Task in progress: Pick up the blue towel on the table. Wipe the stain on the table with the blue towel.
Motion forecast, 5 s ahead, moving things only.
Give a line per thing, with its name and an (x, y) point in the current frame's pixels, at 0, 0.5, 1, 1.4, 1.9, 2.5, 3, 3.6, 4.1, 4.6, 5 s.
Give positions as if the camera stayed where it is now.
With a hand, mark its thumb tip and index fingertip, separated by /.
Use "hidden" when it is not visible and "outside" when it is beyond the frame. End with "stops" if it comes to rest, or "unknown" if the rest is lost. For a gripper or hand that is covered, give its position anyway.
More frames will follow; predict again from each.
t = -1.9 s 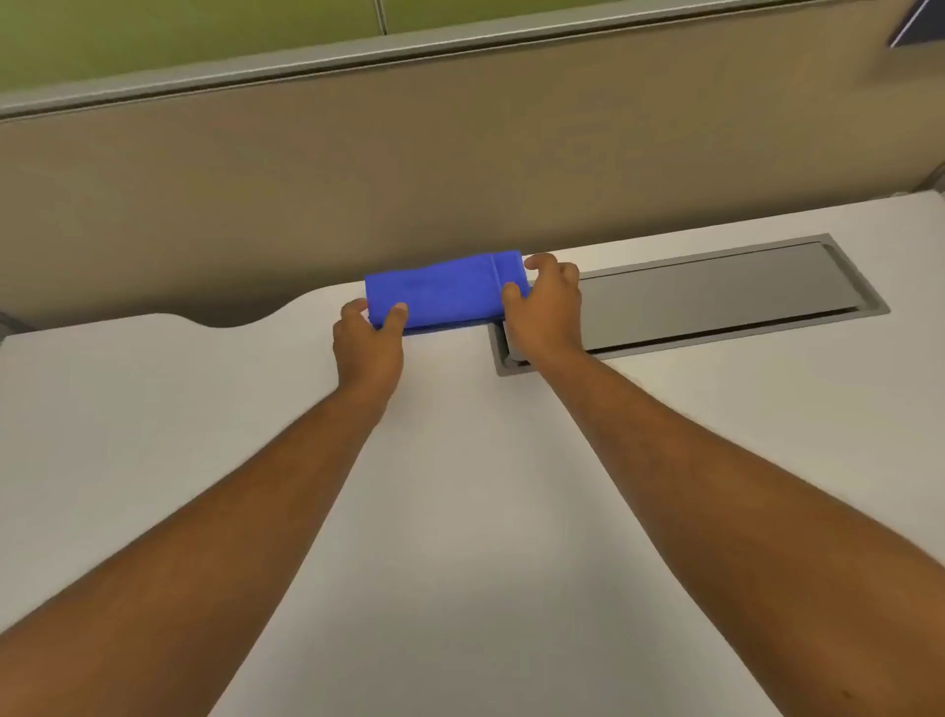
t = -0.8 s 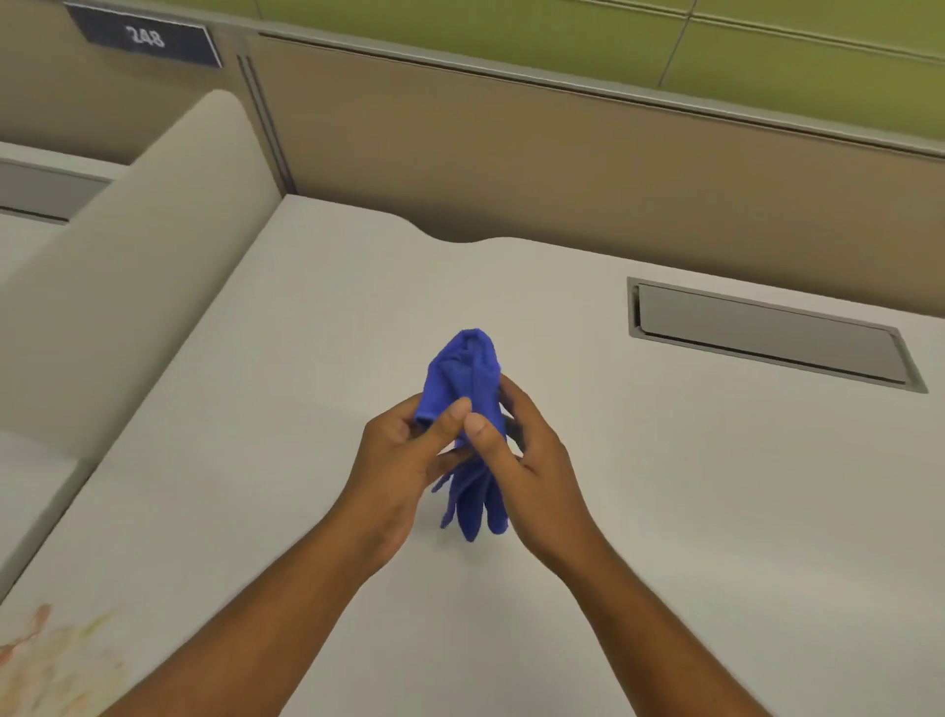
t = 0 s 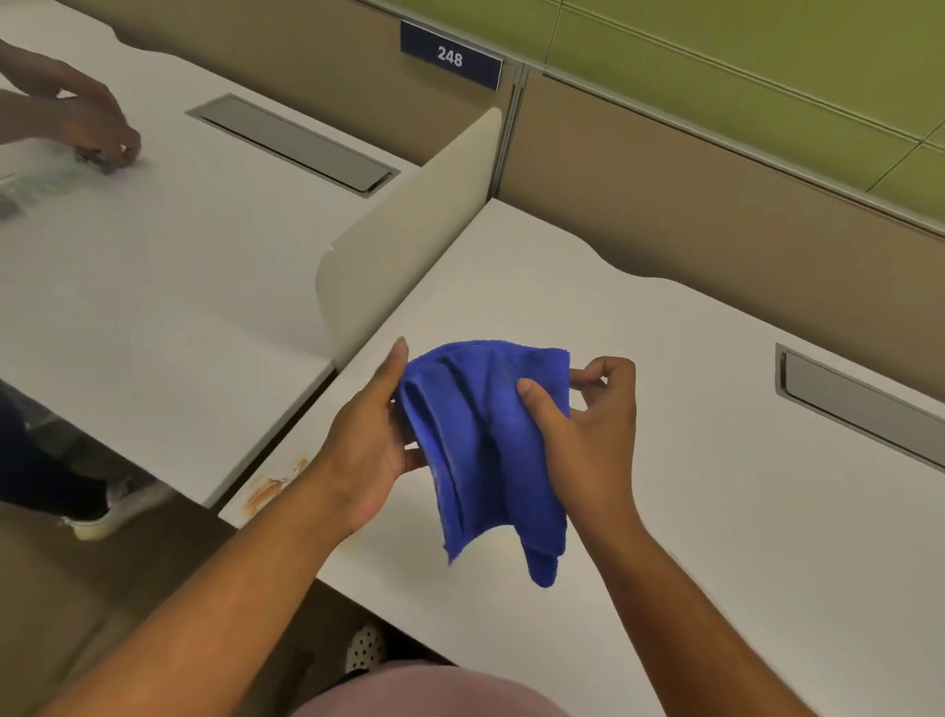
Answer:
blue towel: (487, 439) (441, 369) (390, 443) (396, 481) (391, 468) (366, 468) (379, 473) (393, 516) (396, 469) (326, 456) (381, 438)
left hand: (415, 349)/(455, 367) (383, 335)/(400, 324) (341, 502)/(373, 487) (364, 587)/(366, 541) (380, 590)/(331, 614) (384, 588)/(329, 617) (506, 622)/(439, 605) (524, 651)/(486, 588) (505, 645)/(481, 577) (500, 648)/(479, 580) (453, 615)/(427, 554)
right hand: (529, 381)/(573, 375) (518, 352)/(516, 347) (476, 493)/(468, 480) (448, 506)/(443, 501) (317, 496)/(332, 418) (307, 500)/(286, 445) (340, 506)/(298, 476) (338, 577)/(309, 496) (357, 513)/(325, 458) (272, 493)/(255, 438) (343, 470)/(305, 436)

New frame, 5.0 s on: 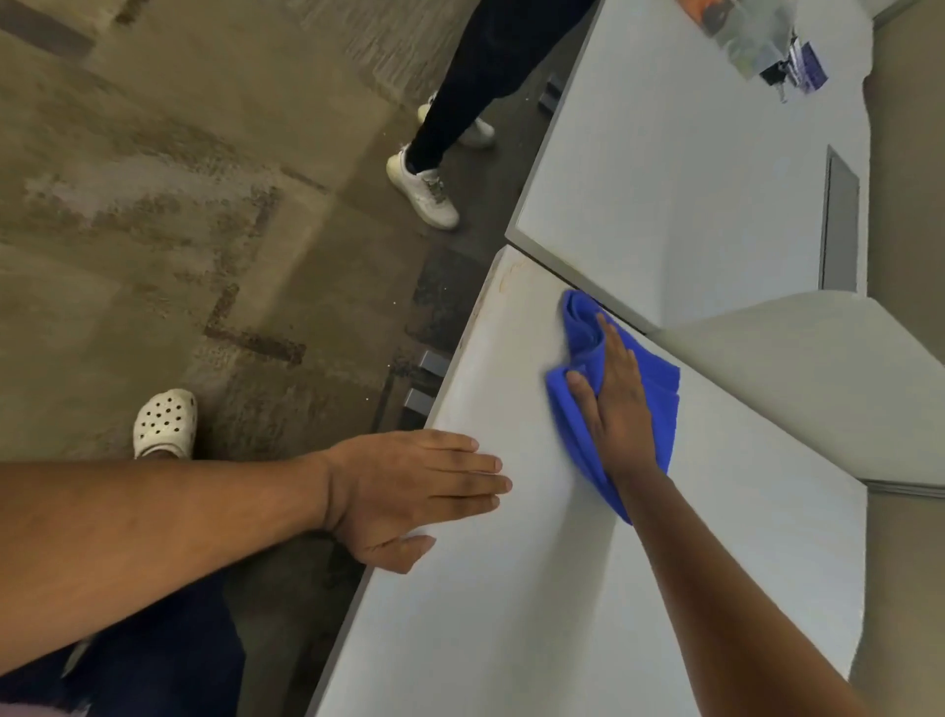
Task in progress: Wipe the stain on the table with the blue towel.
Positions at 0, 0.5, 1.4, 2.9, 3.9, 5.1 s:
blue towel: (616, 402) (524, 322) (502, 340) (498, 364) (494, 316) (534, 308)
left hand: (434, 529)/(489, 481) (425, 525)/(491, 482) (416, 516)/(491, 480) (442, 599)/(486, 540) (443, 594)/(488, 541) (435, 586)/(475, 550)
right hand: (571, 364)/(601, 316) (476, 280)/(490, 241) (454, 306)/(466, 254) (448, 358)/(441, 320) (442, 307)/(475, 321) (517, 268)/(515, 271)

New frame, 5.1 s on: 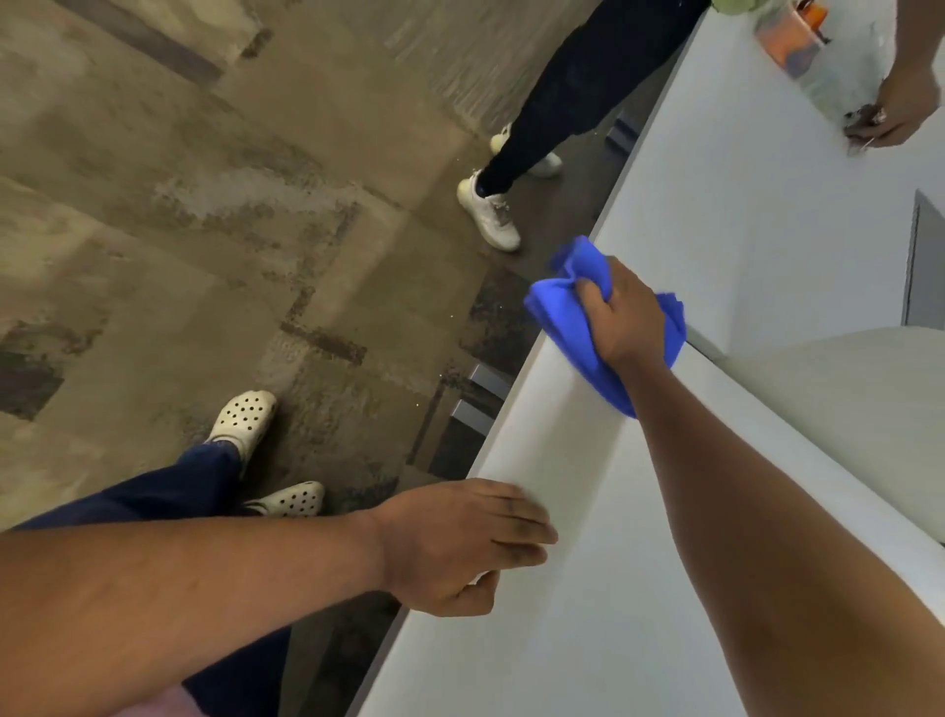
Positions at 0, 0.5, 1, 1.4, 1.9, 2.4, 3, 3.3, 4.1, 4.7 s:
blue towel: (605, 322) (603, 325) (563, 387) (587, 322) (570, 378) (592, 322) (584, 363) (635, 410) (587, 334) (557, 433)
left hand: (495, 569)/(532, 543) (497, 575)/(535, 550) (486, 574)/(531, 545) (491, 575)/(534, 545) (489, 578)/(534, 546) (492, 577)/(534, 546) (496, 579)/(525, 536) (508, 468)/(476, 416) (514, 476)/(488, 423) (445, 466)/(494, 423)
right hand: (593, 283)/(589, 287) (566, 268)/(574, 276) (514, 395)/(518, 377) (553, 277)/(556, 283) (512, 361)/(588, 312) (546, 290)/(559, 273) (536, 329)/(602, 298) (610, 374)/(652, 343) (552, 294)/(554, 274) (527, 391)/(525, 352)

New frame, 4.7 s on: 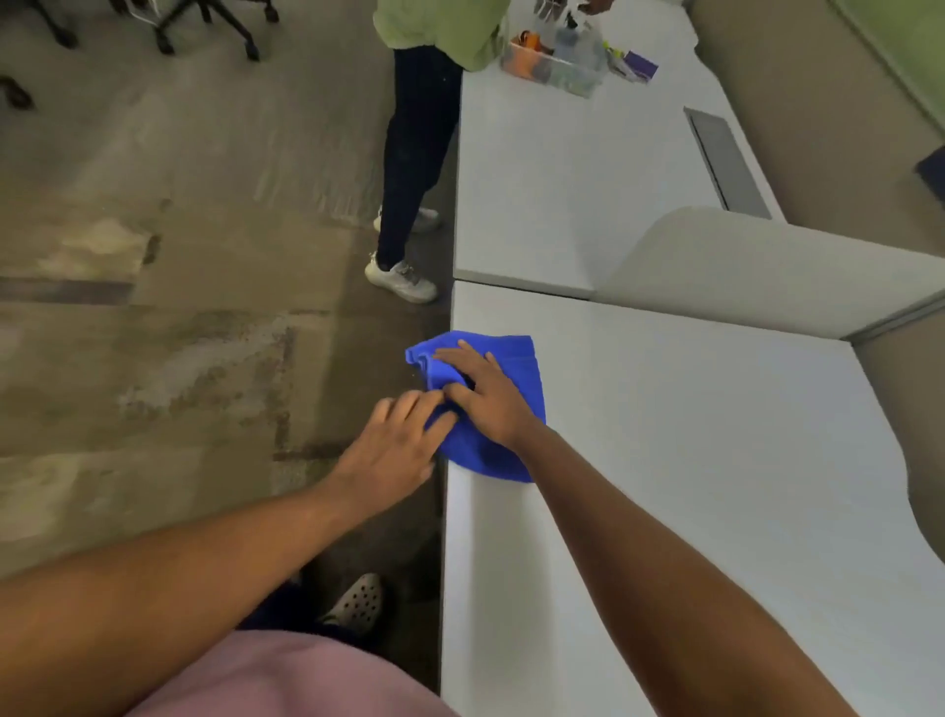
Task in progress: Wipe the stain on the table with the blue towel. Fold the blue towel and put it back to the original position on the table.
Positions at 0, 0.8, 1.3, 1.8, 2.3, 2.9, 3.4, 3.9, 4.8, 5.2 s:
blue towel: (487, 402) (537, 369) (533, 386) (532, 373) (522, 397) (544, 402) (714, 543) outside outside outside
left hand: (423, 467)/(441, 418) (518, 312)/(540, 304) (550, 310)/(553, 314) (519, 324)/(520, 334) (515, 356)/(512, 348) (532, 371)/(552, 362) (712, 482)/(735, 452) outside outside (922, 668)/(943, 665)
right hand: (450, 384)/(438, 360) (566, 443)/(562, 416) (619, 389)/(614, 385) (599, 431)/(601, 413) (559, 470)/(540, 459) (567, 434)/(586, 436) (770, 594)/(777, 604) outside outside outside

